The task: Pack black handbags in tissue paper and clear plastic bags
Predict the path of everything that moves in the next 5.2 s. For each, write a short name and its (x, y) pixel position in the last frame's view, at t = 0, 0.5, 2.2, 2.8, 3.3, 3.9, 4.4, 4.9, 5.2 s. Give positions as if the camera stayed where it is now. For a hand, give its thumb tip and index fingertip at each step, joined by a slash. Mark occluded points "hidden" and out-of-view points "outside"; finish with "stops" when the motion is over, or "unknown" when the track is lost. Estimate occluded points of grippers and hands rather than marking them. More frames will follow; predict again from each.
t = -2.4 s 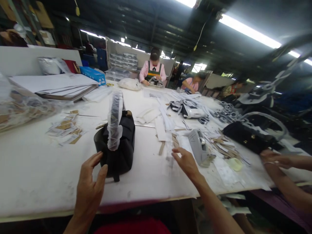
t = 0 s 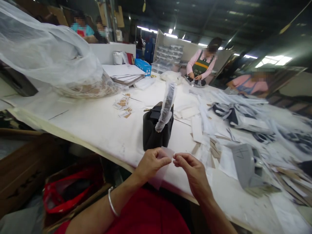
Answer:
narrow clear plastic sleeve: (163, 164) (154, 165) (166, 155) (159, 161) (155, 161) (138, 165) (132, 154) (125, 167) (124, 170)
left hand: (172, 160)/(168, 162) (165, 166)/(161, 168) (157, 158)/(152, 159) (157, 158)/(155, 162) (156, 157)/(154, 162) (153, 162)/(153, 162) (140, 156)/(139, 162) (134, 166)/(132, 169) (133, 169)/(131, 172)
right hand: (175, 157)/(174, 158) (165, 157)/(163, 156) outside unknown

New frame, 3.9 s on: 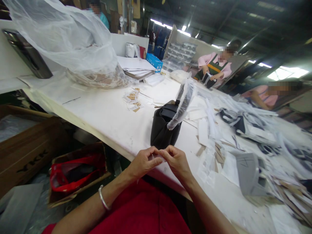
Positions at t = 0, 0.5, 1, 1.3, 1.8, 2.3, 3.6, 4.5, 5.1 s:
black handbag: (166, 126) (166, 125) (165, 125) (166, 125) (167, 126) (168, 128) (169, 120) (167, 123) (167, 122)
narrow clear plastic sleeve: (157, 158) (152, 149) (143, 159) (143, 161) (153, 160) (155, 175) (162, 150) (160, 157) (165, 139)
left hand: (163, 158)/(161, 158) (150, 150)/(147, 156) (142, 159)/(139, 162) (141, 162)/(138, 164) (151, 152)/(153, 156) (162, 156)/(161, 158) (164, 136)/(160, 140) (164, 137)/(164, 140) (164, 145)/(168, 139)
right hand: (159, 149)/(164, 159) (162, 145)/(164, 148) (163, 146)/(163, 147) (161, 146)/(161, 148) (163, 146)/(160, 151) (164, 160)/(164, 160) (167, 137)/(164, 138) (167, 132)/(167, 139) (166, 133)/(166, 139)

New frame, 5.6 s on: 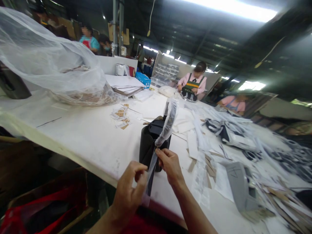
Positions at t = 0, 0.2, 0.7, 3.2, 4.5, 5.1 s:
narrow clear plastic sleeve: (151, 175) (153, 176) (161, 158) (155, 157) (141, 183) (146, 158)
left hand: (145, 172)/(148, 167) (150, 153)/(154, 164) (159, 160)/(155, 165) (158, 156)/(154, 163) (157, 157)/(157, 164) (157, 158)/(158, 162)
right hand: (157, 148)/(159, 160) (157, 148)/(160, 160) (159, 147)/(160, 159) (213, 181)/(215, 187) (159, 154)/(158, 161) (157, 158)/(154, 152)

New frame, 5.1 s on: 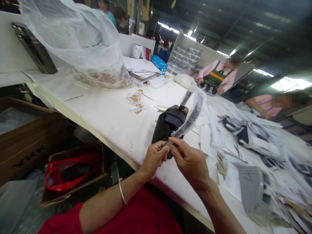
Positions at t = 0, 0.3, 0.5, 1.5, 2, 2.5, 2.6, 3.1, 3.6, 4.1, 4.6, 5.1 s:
black handbag: (169, 129) (169, 127) (170, 128) (170, 132) (168, 133) (161, 139) (160, 139) (165, 141) (164, 145) stops
narrow clear plastic sleeve: (167, 145) (164, 147) (165, 146) (164, 165) (198, 165) stops
left hand: (171, 146)/(170, 150) (169, 144)/(168, 150) (170, 144)/(169, 149) (169, 191)/(167, 199) (154, 132)/(154, 131) (193, 178)/(197, 160) (184, 171)/(190, 154) (156, 145)/(163, 131) (155, 160)/(155, 148) (146, 149)/(157, 144) (167, 150)/(166, 137) (161, 148)/(164, 138)
right hand: (172, 146)/(169, 140) (166, 141)/(163, 142) (170, 143)/(165, 145) (170, 143)/(168, 148) (177, 150)/(181, 141) (190, 163)/(185, 156) (195, 165)/(192, 160) (182, 156)/(184, 143) (175, 164)/(169, 158) (173, 159)/(165, 149) (162, 169)/(164, 153) (168, 161)/(170, 146)

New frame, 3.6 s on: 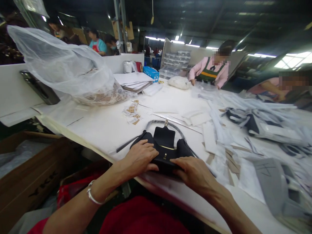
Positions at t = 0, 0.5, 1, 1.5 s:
left hand: (156, 169)/(154, 156) (146, 158)/(157, 151) (167, 156)/(164, 143) (162, 155)/(163, 144)
right hand: (176, 170)/(169, 165) (175, 165)/(165, 155) (165, 177)/(165, 159) (168, 168)/(169, 152)

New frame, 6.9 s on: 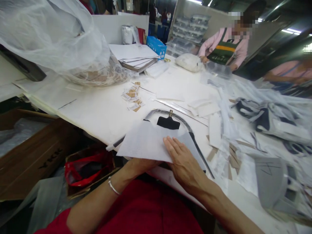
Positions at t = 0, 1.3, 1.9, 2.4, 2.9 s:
black handbag: (167, 135) (164, 152) (154, 143) (157, 145) (161, 147)
white tissue paper sheet: (156, 142) (167, 138) (175, 143) (171, 142) (167, 142)
left hand: (162, 161)/(164, 156) (155, 164)/(160, 154) (166, 163)/(165, 157) unknown
right hand: (171, 158)/(163, 141) (161, 169)/(163, 145) (164, 168)/(160, 150) unknown

